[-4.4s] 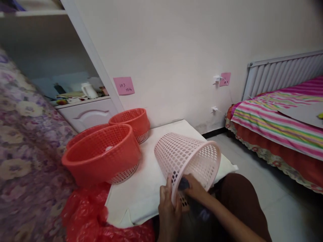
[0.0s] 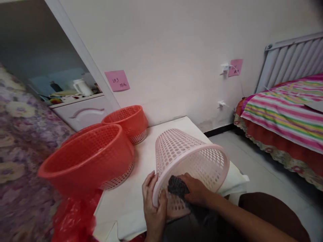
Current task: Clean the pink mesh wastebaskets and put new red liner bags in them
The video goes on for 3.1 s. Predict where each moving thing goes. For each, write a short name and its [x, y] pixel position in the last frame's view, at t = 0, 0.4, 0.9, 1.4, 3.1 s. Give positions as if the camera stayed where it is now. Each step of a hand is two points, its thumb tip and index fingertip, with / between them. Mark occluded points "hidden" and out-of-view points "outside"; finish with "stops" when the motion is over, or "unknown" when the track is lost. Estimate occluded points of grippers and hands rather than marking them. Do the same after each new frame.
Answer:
pink mesh wastebasket: [188, 168] [188, 169] [178, 152] [180, 149] [178, 163]
dark gray cleaning cloth: [181, 189] [193, 174] [178, 187] [189, 166] [186, 151]
left hand: [161, 187]/[158, 173] [162, 190]/[163, 170] [159, 166]/[165, 145] [165, 163]/[163, 146] [162, 182]/[159, 160]
right hand: [186, 194]/[177, 179] [199, 179]/[189, 165] [182, 191]/[171, 176] [196, 173]/[187, 162] [194, 160]/[186, 146]

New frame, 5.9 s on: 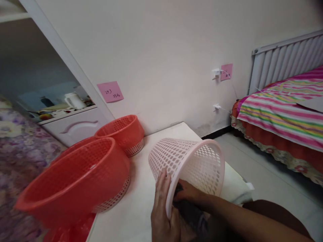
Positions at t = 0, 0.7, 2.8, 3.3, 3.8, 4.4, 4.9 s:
pink mesh wastebasket: [186, 171] [180, 173] [188, 177] [187, 186] [191, 179] [183, 180] [181, 185]
dark gray cleaning cloth: [187, 207] [192, 203] hidden hidden [190, 207] [190, 185] [190, 171]
left hand: [170, 202]/[170, 177] [169, 179]/[176, 158] [177, 210]/[186, 178] [172, 224]/[171, 201] [177, 213]/[172, 190] [167, 194]/[177, 163] [169, 197]/[174, 167]
right hand: [173, 202]/[165, 190] [188, 204]/[180, 190] unknown

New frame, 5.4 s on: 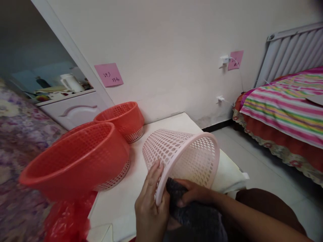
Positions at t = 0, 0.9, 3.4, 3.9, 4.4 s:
pink mesh wastebasket: [180, 163] [178, 166] [178, 156] stops
dark gray cleaning cloth: [188, 208] [183, 166] hidden [187, 156] hidden
left hand: [163, 186]/[163, 165] [158, 184]/[161, 158] [166, 181]/[169, 152] [166, 176]/[173, 146] [167, 178]/[163, 163]
right hand: [180, 207]/[168, 190] [190, 176]/[180, 160] unknown

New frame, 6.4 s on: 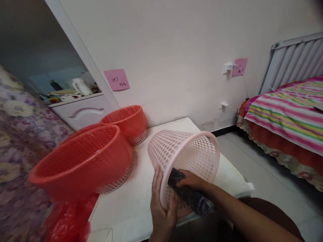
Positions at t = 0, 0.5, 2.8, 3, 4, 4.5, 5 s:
pink mesh wastebasket: [183, 165] [177, 162] [186, 169] [184, 170] [184, 170] [183, 172] [185, 168]
dark gray cleaning cloth: [186, 190] [196, 154] hidden hidden [201, 193] [199, 176] [198, 211]
left hand: [171, 188]/[160, 170] [160, 180]/[162, 155] [171, 193]/[180, 162] [170, 196]/[180, 164] [168, 197]/[176, 167] stops
right hand: [178, 186]/[172, 179] [204, 164]/[195, 151] unknown

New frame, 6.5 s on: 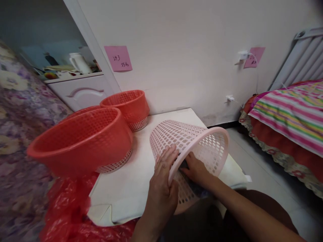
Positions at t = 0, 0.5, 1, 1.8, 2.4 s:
pink mesh wastebasket: [188, 156] [190, 154] [194, 150] [189, 162] [189, 157]
dark gray cleaning cloth: [188, 173] [188, 171] [196, 172] [192, 158] [190, 191]
left hand: [168, 181]/[178, 152] [171, 177]/[172, 155] [190, 188]/[170, 168] [171, 190]/[176, 160] [170, 188]/[177, 159]
right hand: [182, 169]/[181, 155] [189, 169]/[184, 158] [190, 163]/[187, 152] [196, 161]/[189, 149] [180, 192]/[173, 178]

